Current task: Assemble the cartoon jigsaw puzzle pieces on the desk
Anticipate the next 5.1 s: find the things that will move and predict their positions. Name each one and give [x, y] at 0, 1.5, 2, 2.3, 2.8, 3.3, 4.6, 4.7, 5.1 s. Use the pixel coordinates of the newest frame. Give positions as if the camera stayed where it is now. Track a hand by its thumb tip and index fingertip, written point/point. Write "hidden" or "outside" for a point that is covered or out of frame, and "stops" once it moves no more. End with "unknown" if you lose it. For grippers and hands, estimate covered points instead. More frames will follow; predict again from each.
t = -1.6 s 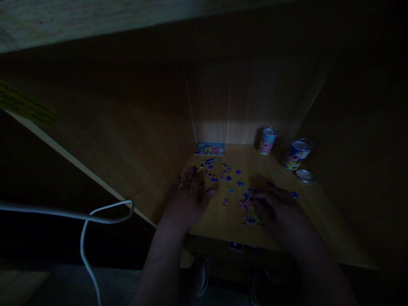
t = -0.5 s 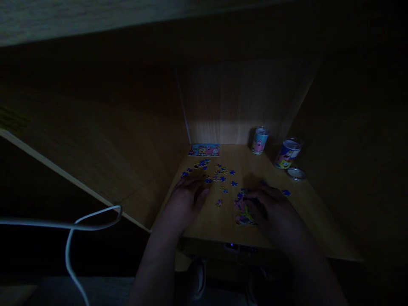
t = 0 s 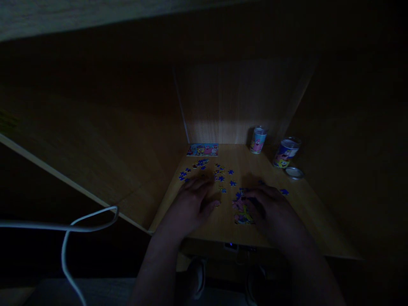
pink jigsaw piece: [217, 203] [217, 207] [217, 205] [216, 200] [224, 207] [234, 209] [241, 210] stops
left hand: [217, 202]/[217, 186] [215, 200]/[215, 200] [207, 210]/[215, 209] [206, 204]/[204, 208] [220, 207]/[222, 208] [229, 213]/[232, 213] [236, 211]/[241, 214] [236, 210]/[242, 212] [236, 210]/[242, 215]

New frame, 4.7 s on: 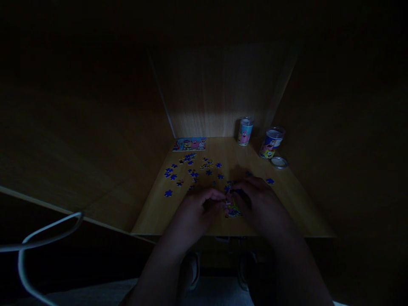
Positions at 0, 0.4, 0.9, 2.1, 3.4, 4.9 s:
left hand: [223, 204]/[228, 205] [223, 204]/[229, 209] [226, 212]/[228, 210] [221, 215]/[224, 214] [179, 190]/[186, 186] [191, 202]/[200, 204]
right hand: [235, 194]/[231, 193] [236, 194]/[231, 193] [236, 194]/[232, 193] [233, 204]/[225, 205] [243, 193]/[234, 194] [240, 196]/[231, 198]

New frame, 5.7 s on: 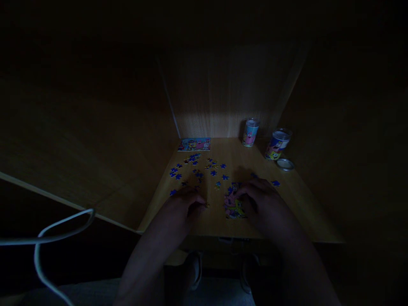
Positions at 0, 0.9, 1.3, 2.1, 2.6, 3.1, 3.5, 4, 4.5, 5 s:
blue and pink jigsaw piece: [196, 189] [196, 189] [196, 189] [217, 195] [223, 195] [224, 196] [224, 196] [226, 190] stops
multicolored jigsaw piece: [207, 205] hidden hidden [180, 191] stops
left hand: [201, 207]/[207, 209] [173, 196]/[179, 196] [191, 191]/[194, 193] [212, 198]/[217, 198] [217, 196]/[226, 199] [218, 198]/[227, 199] [216, 196]/[226, 197] [188, 190]/[196, 188] [175, 192]/[185, 183] [186, 190]/[194, 188]
right hand: [245, 198]/[236, 199] [245, 197]/[236, 199] [245, 198]/[236, 199] [244, 198]/[234, 200] [244, 201]/[232, 203] [244, 202]/[233, 204] [243, 202]/[233, 203] [244, 197]/[235, 198] [244, 195]/[237, 190] [245, 194]/[237, 192]

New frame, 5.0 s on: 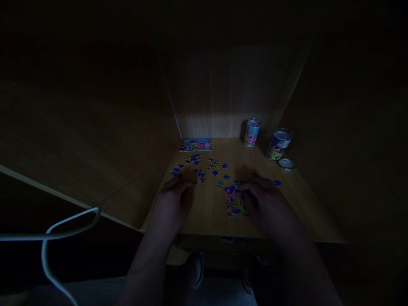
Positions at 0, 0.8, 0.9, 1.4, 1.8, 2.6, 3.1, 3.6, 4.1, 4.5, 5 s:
multicolored jigsaw piece: [182, 190] [182, 190] [182, 190] [182, 190] [221, 211] [227, 206] stops
left hand: [188, 189]/[195, 188] [192, 200]/[199, 202] [197, 204]/[203, 206] [212, 207]/[220, 206] [217, 214]/[218, 211] [220, 204]/[226, 203] [222, 206]/[229, 205] [220, 209]/[234, 212] [172, 193]/[180, 186] [172, 198]/[181, 193] [183, 191]/[187, 190]

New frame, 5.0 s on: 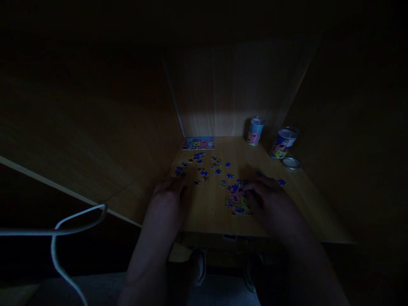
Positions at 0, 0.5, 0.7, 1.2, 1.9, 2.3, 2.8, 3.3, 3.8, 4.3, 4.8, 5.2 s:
blue jigsaw piece: hidden hidden hidden [216, 203] [218, 203] [220, 203] [225, 202] stops
left hand: [186, 189]/[191, 188] [212, 196]/[212, 193] [213, 197]/[209, 196] [210, 201]/[217, 202] [214, 206]/[217, 205] [215, 206]/[217, 205] [218, 204]/[222, 202] [219, 204]/[226, 204] [213, 198]/[216, 198] [220, 205]/[223, 203] stops
right hand: [249, 192]/[243, 194] [250, 192]/[243, 193] [249, 192]/[243, 193] [249, 192]/[243, 193] [249, 192]/[243, 192] [249, 192]/[243, 192] [250, 192]/[243, 193] [249, 192]/[243, 193] [249, 193]/[241, 191] [251, 207]/[228, 206] stops

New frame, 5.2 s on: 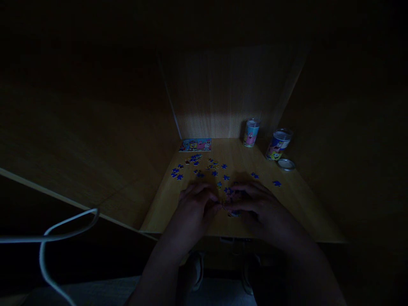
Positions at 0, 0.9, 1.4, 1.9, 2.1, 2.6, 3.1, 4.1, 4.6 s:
blue jigsaw piece: [221, 204] [204, 196] [204, 196] [204, 196] [204, 196] hidden hidden hidden hidden
dark blue jigsaw piece: [201, 175] [201, 175] [201, 175] [200, 178] [199, 182] [206, 187] [214, 192] [221, 202] [223, 203]
left hand: [217, 206]/[218, 203] [196, 190]/[196, 189] [191, 184]/[182, 172] [194, 187]/[199, 181] [192, 185]/[198, 183] [210, 195]/[215, 196] [212, 195]/[214, 193] [218, 204]/[221, 205] [218, 205]/[220, 204]
right hand: [244, 209]/[223, 209] [243, 209]/[224, 208] [244, 209]/[224, 209] [244, 209]/[225, 208] [243, 209]/[225, 207] [243, 209]/[225, 207] [244, 205]/[227, 201] [243, 199]/[232, 196] [243, 204]/[230, 200]

